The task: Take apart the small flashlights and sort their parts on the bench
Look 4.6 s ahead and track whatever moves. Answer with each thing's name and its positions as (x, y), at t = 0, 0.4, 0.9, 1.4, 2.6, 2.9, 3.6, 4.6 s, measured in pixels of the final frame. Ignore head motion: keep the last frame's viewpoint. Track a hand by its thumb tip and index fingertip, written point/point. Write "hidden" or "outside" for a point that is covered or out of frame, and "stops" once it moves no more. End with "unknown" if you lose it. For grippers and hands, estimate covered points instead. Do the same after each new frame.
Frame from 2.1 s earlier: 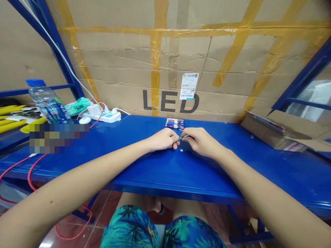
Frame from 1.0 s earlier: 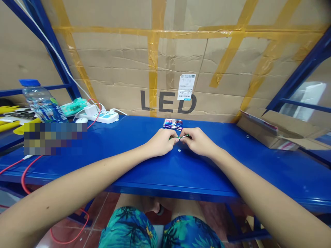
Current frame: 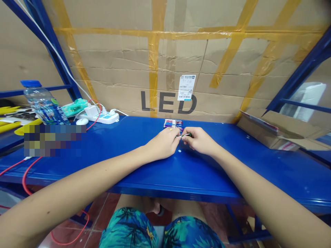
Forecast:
left hand: (179, 137)/(179, 139) (178, 139)/(177, 142) (176, 141)/(178, 145) (178, 139)/(178, 143) (177, 140)/(175, 145) (178, 141)/(176, 143) (176, 139)/(176, 141) (177, 140)/(177, 144)

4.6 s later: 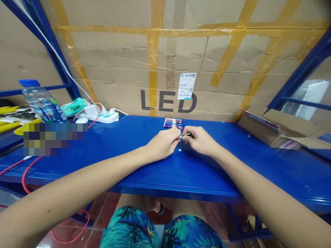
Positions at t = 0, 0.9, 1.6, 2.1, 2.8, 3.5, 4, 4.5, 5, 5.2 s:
left hand: (178, 139)/(177, 143) (178, 137)/(178, 141) (179, 138)/(180, 137) (176, 136)/(176, 145) (179, 139)/(178, 143) (179, 139)/(179, 141) (177, 136)/(176, 141) (171, 137)/(174, 131) (178, 129)/(176, 129) (180, 125)/(177, 128)
right hand: (185, 137)/(184, 140) (185, 137)/(184, 139) (184, 137)/(183, 140) (186, 137)/(183, 141) (184, 138)/(184, 141) (184, 138)/(184, 141) (181, 138)/(178, 137) (178, 139)/(179, 138) (177, 136)/(175, 139) (178, 134)/(179, 140)

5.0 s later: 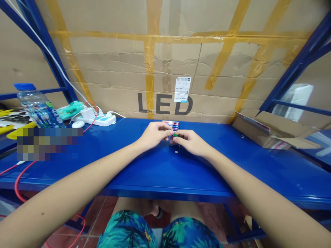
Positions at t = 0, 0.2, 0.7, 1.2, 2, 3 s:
green mini flashlight: (175, 135) (174, 134) (168, 140) (170, 141) stops
left hand: (174, 132)/(173, 131) (176, 128)/(174, 130) (157, 112)/(174, 125) (162, 114)/(176, 129) (171, 121)/(175, 133) (176, 143)/(174, 143)
right hand: (174, 138)/(172, 141) (174, 136)/(175, 142) (170, 141)/(170, 149) (173, 143)/(175, 149) (172, 140)/(171, 146) (174, 143)/(176, 142)

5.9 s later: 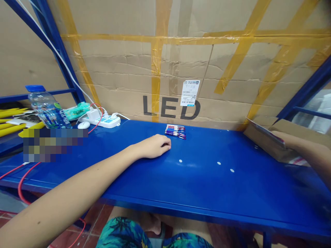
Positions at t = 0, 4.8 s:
right hand: (267, 143)/(266, 141) (291, 138)/(291, 140)

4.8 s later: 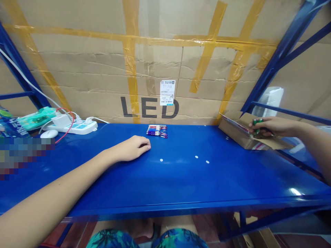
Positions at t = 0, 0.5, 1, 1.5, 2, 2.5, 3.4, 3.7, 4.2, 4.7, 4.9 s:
green mini flashlight: (256, 123) (255, 124) (211, 131) (153, 140) (149, 150) (149, 152) (151, 147) (153, 142) (153, 147) (150, 148) hidden
flashlight end cap with green carabiner: (257, 132) (226, 138) (191, 146) (150, 156) (148, 163) (156, 161) (157, 151) (159, 142) (159, 146) stops
left hand: (152, 147)/(149, 151) (152, 147)/(149, 151) (152, 147)/(150, 151) (150, 143)/(154, 133) (153, 144)/(154, 141) (151, 144)/(148, 142) (154, 147)/(153, 149) (152, 144)/(153, 144) (153, 147)/(152, 149) (151, 142)/(149, 150) (150, 145)/(150, 150)

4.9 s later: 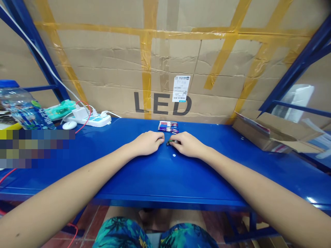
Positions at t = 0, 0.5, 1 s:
left hand: (163, 139)/(162, 144) (159, 141)/(161, 146) (153, 140)/(157, 141)
right hand: (171, 143)/(169, 147) (174, 146)/(168, 144) (186, 139)/(180, 139)

